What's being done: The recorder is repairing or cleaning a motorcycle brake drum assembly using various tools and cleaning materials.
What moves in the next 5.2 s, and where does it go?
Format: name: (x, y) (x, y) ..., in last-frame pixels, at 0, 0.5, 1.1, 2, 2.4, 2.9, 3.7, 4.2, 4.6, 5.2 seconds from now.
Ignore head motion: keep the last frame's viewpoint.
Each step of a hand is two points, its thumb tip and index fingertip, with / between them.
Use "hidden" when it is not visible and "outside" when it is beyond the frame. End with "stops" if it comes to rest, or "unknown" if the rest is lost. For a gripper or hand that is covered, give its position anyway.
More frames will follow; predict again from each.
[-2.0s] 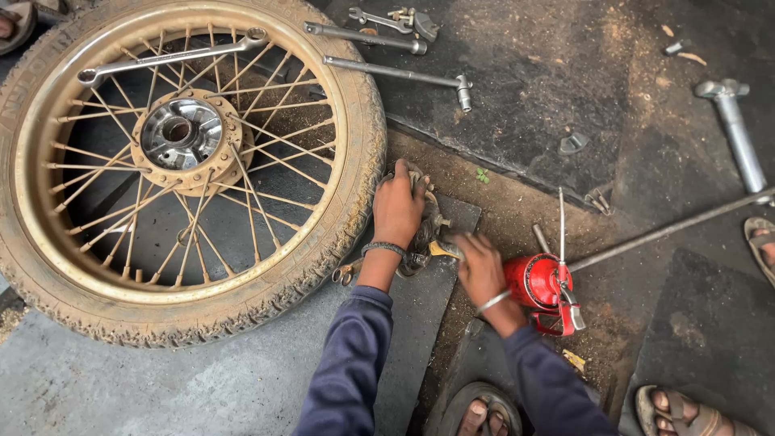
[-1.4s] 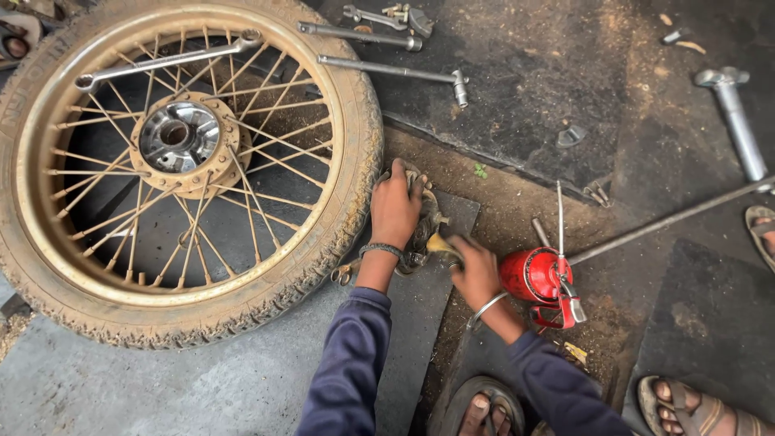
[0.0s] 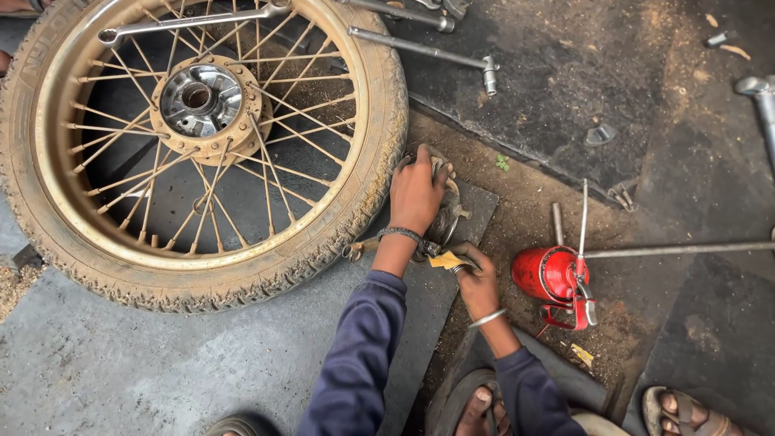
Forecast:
worn grey and yellow sandpaper: (451, 259) (449, 264) (448, 269) (465, 261) (456, 248) (457, 272) (458, 247) (454, 251) (465, 249) (454, 259)
left hand: (442, 171)/(425, 147) (440, 166)/(421, 147) (431, 172)/(416, 150) (430, 166)/(412, 156) (430, 162)/(411, 155) (430, 177)/(400, 146) (426, 182)/(413, 169) (426, 176)/(398, 151) (434, 167)/(415, 150) (465, 169)/(458, 147)
right hand: (453, 265)/(447, 256) (457, 267)/(446, 255) (463, 265)/(444, 254) (453, 272)/(450, 266) (449, 260)/(456, 258) (469, 258)/(472, 260) (448, 255)/(447, 262) (456, 269)/(464, 257) (467, 257)/(474, 243) (471, 263)/(454, 246)

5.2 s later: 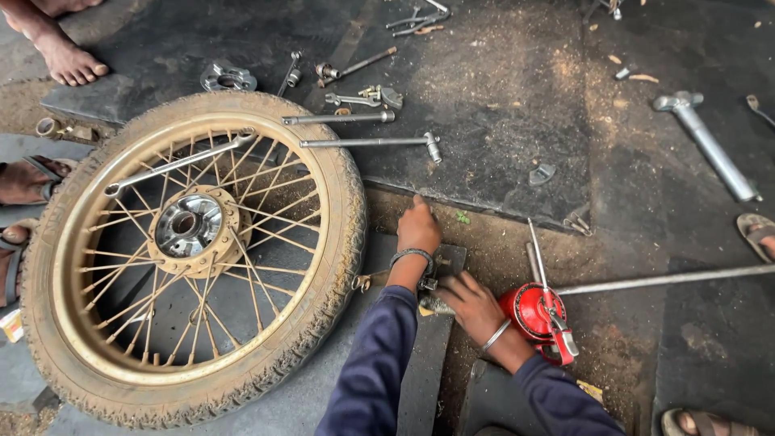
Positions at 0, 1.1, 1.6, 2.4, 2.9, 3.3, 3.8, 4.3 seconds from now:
round metal drum brake backing plate: (426, 262) (422, 258) (391, 274) (413, 264) (428, 293) (415, 279) (413, 282) (415, 288)
worn grey and yellow sandpaper: (436, 304) (444, 305) (478, 326) (548, 368) (472, 296) (461, 285) (466, 287) (457, 276)
left hand: (429, 221)/(418, 203) (429, 221)/(418, 200) (339, 242)/(337, 233) (450, 303)/(475, 285) (428, 339)/(397, 337) (401, 306)/(410, 326) (401, 311)/(414, 336) (401, 308)/(413, 336)
right hand: (454, 305)/(433, 292) (437, 321)/(433, 312) unknown

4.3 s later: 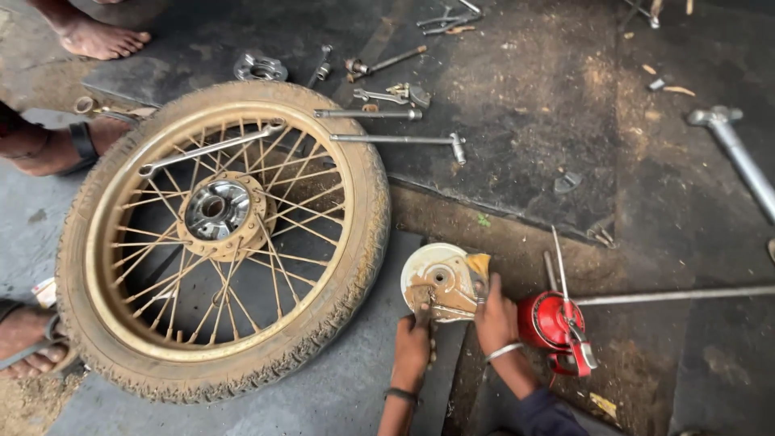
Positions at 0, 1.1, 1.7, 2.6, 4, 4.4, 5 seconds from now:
round metal drum brake backing plate: (438, 281) (439, 274) (437, 283) (445, 304) (447, 308) (440, 308) (440, 308)
worn grey and yellow sandpaper: (477, 271) (484, 293) (557, 310) (478, 274) (501, 292) (478, 283) (476, 285)
left hand: (424, 300)/(433, 327) (427, 298)/(419, 318) (440, 312)/(440, 305) (440, 331)/(396, 296) (424, 314)/(392, 289) (451, 295)/(441, 281) (448, 285)/(457, 273)
right hand: (481, 302)/(492, 276) (504, 315)/(494, 290) (541, 325)/(546, 314) (476, 279)/(488, 272) (496, 304)/(502, 277) (489, 298)/(490, 282) (509, 292)/(511, 284)

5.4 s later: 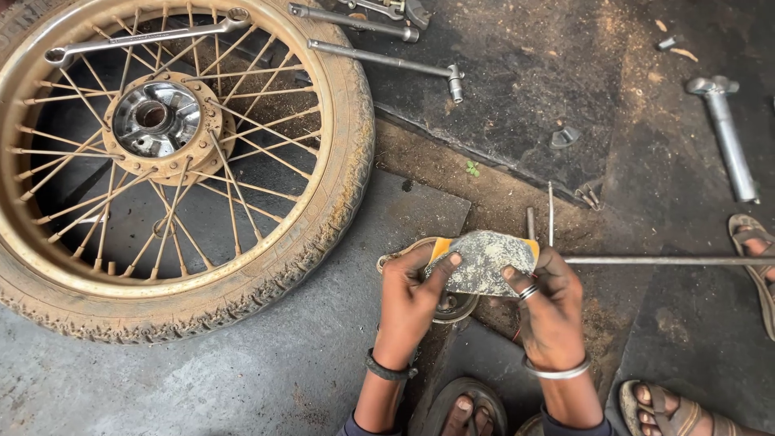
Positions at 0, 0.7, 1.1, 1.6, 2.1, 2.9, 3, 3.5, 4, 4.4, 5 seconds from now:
round metal drum brake backing plate: (442, 288) (442, 288) (442, 288) (442, 288) (442, 288) (442, 288) (442, 288) (442, 288) (433, 279) (428, 273) (424, 260)
worn grey and yellow sandpaper: (484, 263) (498, 274) (505, 273) (506, 274) (507, 289) (489, 283) (489, 289) (504, 301) (466, 269) (465, 264) (454, 258)
left hand: (458, 260)/(461, 250) (445, 251)/(459, 244) (466, 265)/(465, 254) (455, 279)/(445, 220) (496, 293)/(494, 266) (512, 304)/(499, 247) (507, 291)/(496, 257) (518, 317)/(509, 278) (437, 329)/(394, 269) (445, 315)/(383, 279) (396, 294)/(386, 234)
right hand: (511, 271)/(517, 265) (496, 298)/(498, 278) (501, 285)/(502, 261) (513, 289)/(563, 237) (525, 299)/(521, 265) (505, 307)/(498, 300) (506, 312)/(496, 303) (495, 338)/(515, 294) (488, 280)/(459, 251) (474, 270)/(447, 241) (471, 279)/(450, 241)

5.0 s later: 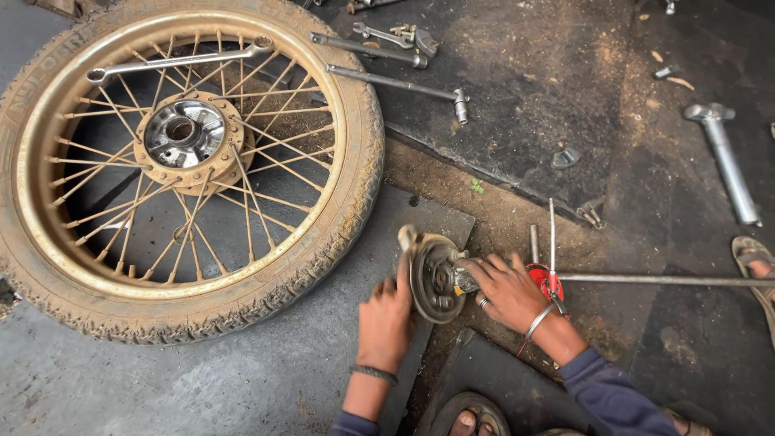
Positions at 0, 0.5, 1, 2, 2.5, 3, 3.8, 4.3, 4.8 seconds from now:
round metal drum brake backing plate: (436, 279) (440, 244) (433, 229) (421, 222) hidden hidden (419, 221) stops
worn grey and yellow sandpaper: (465, 277) (454, 284) (439, 265) (434, 251) (442, 250) (442, 249) (445, 244) (439, 251) (446, 242)
left hand: (409, 312)/(400, 253) (420, 239)/(413, 234) (424, 222)/(433, 211) (431, 200)/(436, 189) (439, 214)/(441, 192) (439, 204)/(439, 187) (429, 221)/(433, 190) (430, 210)/(433, 193) (422, 219)/(421, 199)
right hand: (482, 299)/(461, 261) (450, 297)/(453, 270) (439, 278)/(443, 257) (451, 260)/(437, 233) (453, 255)/(441, 233) (454, 255)/(447, 237) (463, 252)/(449, 231) (455, 259)/(445, 237) (449, 246)/(443, 231)

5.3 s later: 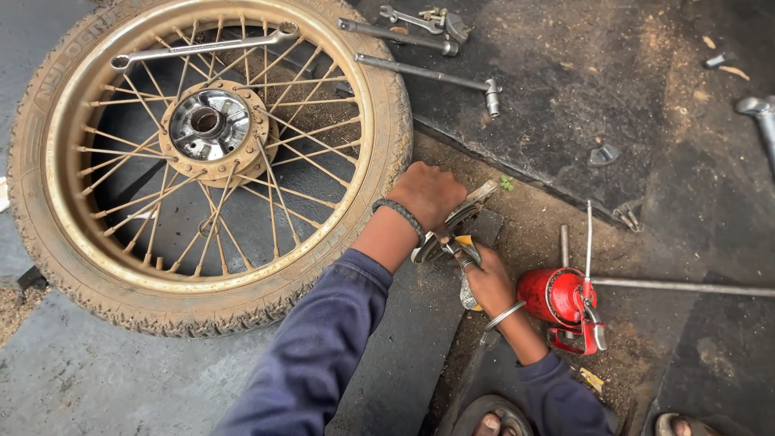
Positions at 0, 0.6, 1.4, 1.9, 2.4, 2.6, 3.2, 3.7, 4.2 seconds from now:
round metal drum brake backing plate: (446, 229) (450, 231) (455, 241) (455, 239) (455, 233) (471, 231) (470, 221) (441, 307) (440, 294)
worn grey and yellow sandpaper: (469, 269) (468, 276) (457, 267) (486, 258) (492, 302) (481, 284) (491, 299) (468, 331) (462, 325)
left hand: (439, 241)/(440, 208) (445, 235)/(447, 210) (441, 256)/(437, 223) (442, 257)/(439, 220) (440, 228)/(432, 196) (458, 214)/(448, 200) (455, 228)/(444, 217) (459, 253)/(454, 228) (463, 272)/(475, 245)
right hand: (458, 253)/(453, 253) (460, 260)/(452, 261) (456, 269)/(454, 263) (492, 244)/(482, 241) (492, 282)/(493, 274) (481, 268)/(481, 256) (492, 275)/(487, 263) (468, 312)/(463, 300) (475, 347)/(459, 306)

